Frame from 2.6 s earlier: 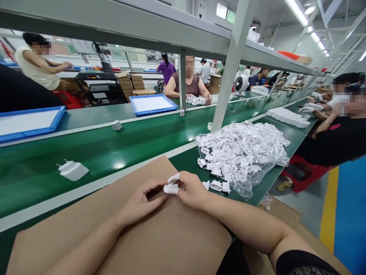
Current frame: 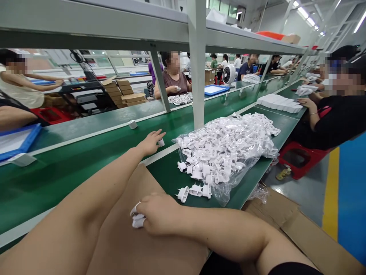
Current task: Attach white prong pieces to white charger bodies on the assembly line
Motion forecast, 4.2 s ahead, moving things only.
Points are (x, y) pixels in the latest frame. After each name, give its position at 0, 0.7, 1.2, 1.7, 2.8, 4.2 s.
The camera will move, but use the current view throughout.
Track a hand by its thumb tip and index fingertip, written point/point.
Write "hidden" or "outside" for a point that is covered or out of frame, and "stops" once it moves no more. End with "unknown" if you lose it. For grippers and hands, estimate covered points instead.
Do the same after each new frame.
white charger body: (161, 142) (97, 229) (96, 233) (89, 241) (58, 180) outside
white prong piece: (137, 220) (128, 204) (83, 228) (93, 235) (62, 171) outside
left hand: (164, 146)/(166, 136) (138, 219)/(139, 209) (134, 223)/(141, 213) (132, 222)/(139, 220) (80, 177)/(75, 178) (150, 188)/(153, 187)
right hand: (141, 222)/(133, 216) (135, 201)/(135, 195) (120, 219)/(124, 205) (135, 213)/(131, 216) (137, 210)/(133, 202) (139, 216)/(134, 218)

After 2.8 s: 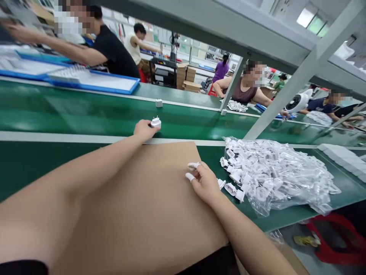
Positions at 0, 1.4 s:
white charger body: (156, 125) (119, 119)
white prong piece: (156, 120) (118, 113)
left hand: (160, 129)/(156, 128) (198, 165)/(199, 165)
right hand: (190, 174)/(188, 167) (187, 179)/(183, 178)

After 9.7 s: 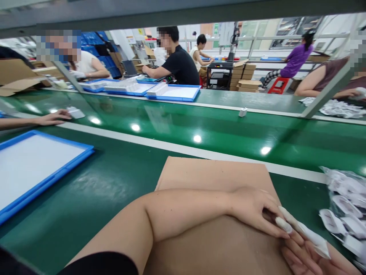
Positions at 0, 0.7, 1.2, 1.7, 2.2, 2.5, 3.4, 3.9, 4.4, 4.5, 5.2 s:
white prong piece: hidden hidden outside outside outside (358, 254) (358, 246) stops
handful of white prong pieces: hidden hidden hidden hidden hidden hidden hidden outside outside outside (351, 245)
right hand: (300, 226)/(289, 224) (309, 221)/(317, 202) (318, 234)/(303, 209) (317, 238)/(298, 208) (304, 227)/(302, 210) (313, 232)/(324, 222) (344, 237)/(342, 229) (350, 239)/(348, 226) outside outside (340, 257)/(347, 240)

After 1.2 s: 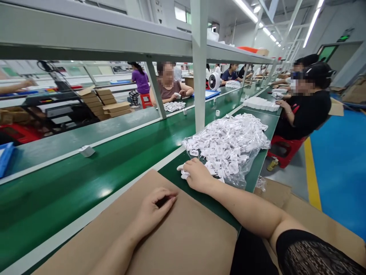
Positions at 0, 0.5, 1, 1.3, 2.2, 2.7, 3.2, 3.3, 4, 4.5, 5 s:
handful of white prong pieces: hidden hidden hidden hidden hidden (204, 153) (215, 148) (214, 151) (193, 168) (186, 172) (188, 174)
left hand: (175, 196)/(177, 197) (175, 196)/(177, 196) (174, 197)/(177, 195) (174, 196)/(176, 195) (174, 197)/(177, 196) (174, 196)/(176, 196) (176, 199)/(176, 196) (176, 199)/(176, 196) (176, 197)/(175, 195) (171, 192)/(170, 176) (149, 186)/(149, 176)
right hand: (189, 176)/(179, 171) (187, 179)/(175, 174) (181, 180)/(177, 173) (188, 177)/(190, 166) (196, 166)/(197, 162) (195, 165)/(194, 160) (203, 156)/(210, 148) (202, 156)/(211, 147) (196, 176)/(196, 166) (193, 175)/(187, 163) (163, 168)/(158, 160)

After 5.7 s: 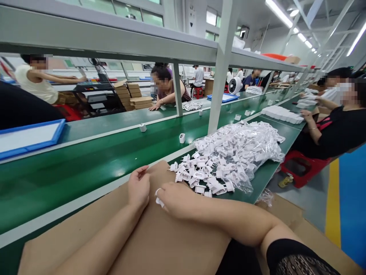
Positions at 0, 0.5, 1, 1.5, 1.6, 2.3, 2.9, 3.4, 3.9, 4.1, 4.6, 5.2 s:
white charger body: (182, 138) (182, 138) (157, 148) (148, 202) (150, 201) (144, 205) (146, 205) (149, 203) (152, 195) (151, 197) (155, 198) (155, 202)
white prong piece: (159, 199) (153, 217) (152, 198) (165, 184) (166, 186) (161, 197) (161, 196) (160, 194) (156, 181) (155, 181) (159, 179) (149, 189)
left hand: (150, 173)/(148, 167) (174, 146)/(175, 133) (164, 151)/(155, 150) (162, 204)/(154, 198) (160, 204)/(157, 194) (157, 202)/(152, 205) (157, 203)/(150, 208) (156, 205)/(152, 207) (151, 198)/(154, 194) (147, 196)/(153, 190) (141, 213)/(124, 197) (140, 200)/(140, 190)
right hand: (162, 202)/(161, 199) (169, 210)/(163, 208) (163, 194)/(156, 189) (154, 189)/(154, 183) (154, 189)/(153, 184) (160, 194)/(144, 195) (161, 196)/(151, 200) (162, 197)/(157, 199) (150, 205)/(145, 179) (161, 197)/(140, 189) (158, 195)/(139, 190) (164, 197)/(136, 195)

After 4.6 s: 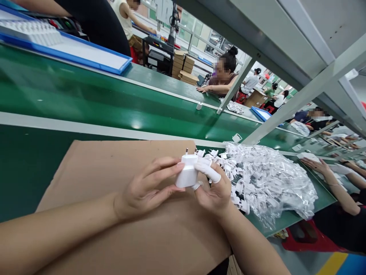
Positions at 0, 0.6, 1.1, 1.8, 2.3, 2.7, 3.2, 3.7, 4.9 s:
white charger body: (187, 176) (174, 175) (163, 163) (149, 116) (128, 115) stops
white prong piece: (189, 159) (173, 160) (161, 153) (150, 111) (126, 109) stops
white charger body: (236, 138) (236, 138) (236, 138) (236, 138) (236, 138) (216, 133) (185, 178) (171, 178) (164, 181)
white prong piece: hidden hidden hidden (199, 162) (192, 187) (195, 169) (193, 172) (181, 175) (173, 177)
left hand: (177, 183)/(185, 163) (179, 170)/(179, 160) (184, 168)/(177, 161) (170, 123)/(158, 120) (209, 135)/(200, 125) (203, 133)/(201, 127) (181, 183)/(181, 165) (180, 184)/(180, 177) (179, 184)/(173, 182)
right hand: (197, 177)/(197, 164) (196, 181)/(188, 166) (191, 174)/(193, 159) (203, 168)/(199, 163) (191, 191)/(194, 176) (196, 174)/(192, 164) (190, 173)/(190, 161) (187, 175)/(181, 169) (184, 178)/(179, 181)

